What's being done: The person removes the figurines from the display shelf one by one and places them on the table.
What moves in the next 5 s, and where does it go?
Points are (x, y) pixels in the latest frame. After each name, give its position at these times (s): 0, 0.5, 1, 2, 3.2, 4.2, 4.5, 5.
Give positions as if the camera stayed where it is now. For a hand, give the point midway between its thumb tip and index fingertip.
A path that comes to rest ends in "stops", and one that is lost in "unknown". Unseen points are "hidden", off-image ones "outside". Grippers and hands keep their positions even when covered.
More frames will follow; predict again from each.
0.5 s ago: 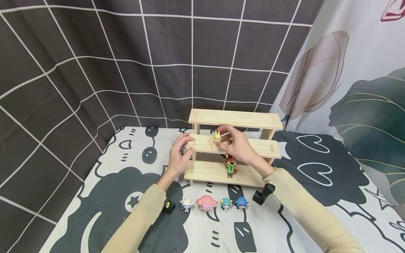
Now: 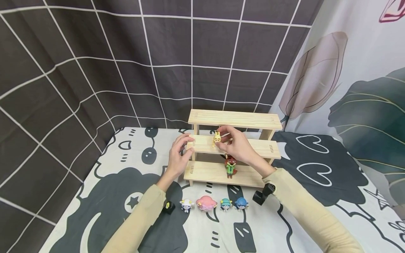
yellow bunny figurine: (217, 138) (219, 140) (222, 142) (228, 145) (239, 154) (248, 166) (250, 171) (254, 176)
right hand: (220, 139) (222, 139) (225, 141) (230, 145) (242, 155) (252, 168) (254, 173) (257, 179)

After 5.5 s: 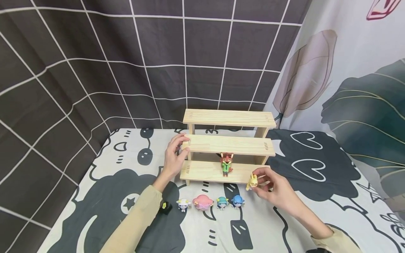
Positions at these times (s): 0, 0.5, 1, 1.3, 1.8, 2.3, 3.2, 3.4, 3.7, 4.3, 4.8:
yellow bunny figurine: (253, 182) (255, 187) (254, 192) (255, 195) (254, 197) (253, 199) (252, 200) stops
right hand: (257, 184) (259, 190) (259, 195) (258, 197) (257, 199) (255, 202) (255, 202) (257, 201) (261, 196) (255, 179) (245, 171)

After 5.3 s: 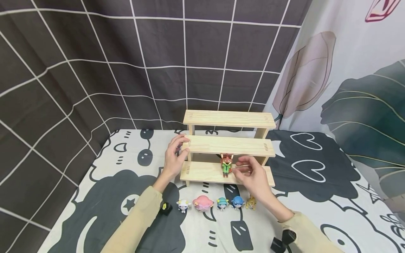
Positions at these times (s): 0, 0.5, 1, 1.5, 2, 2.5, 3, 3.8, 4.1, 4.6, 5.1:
fox figurine in green shirt: (226, 165) (226, 165) (226, 165) (226, 165) (226, 166) (229, 167) (235, 169) (244, 173) (247, 175) (253, 177) (262, 181)
right hand: (239, 166) (234, 165) (232, 164) (232, 163) (232, 164) (235, 165) (241, 167) (250, 172) (254, 173) (260, 175) (269, 179)

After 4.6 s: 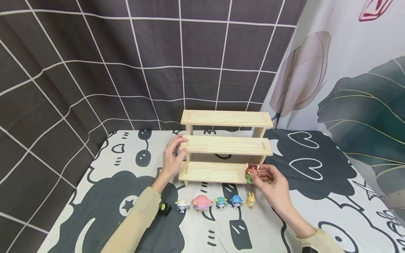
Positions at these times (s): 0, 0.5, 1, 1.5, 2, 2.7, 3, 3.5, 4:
fox figurine in green shirt: (251, 176) (260, 180) (263, 186) (264, 192) (263, 196) (263, 199) (262, 200) (262, 203) (262, 204)
right hand: (258, 173) (267, 178) (270, 184) (272, 190) (272, 194) (270, 197) (271, 198) (269, 200) (269, 202)

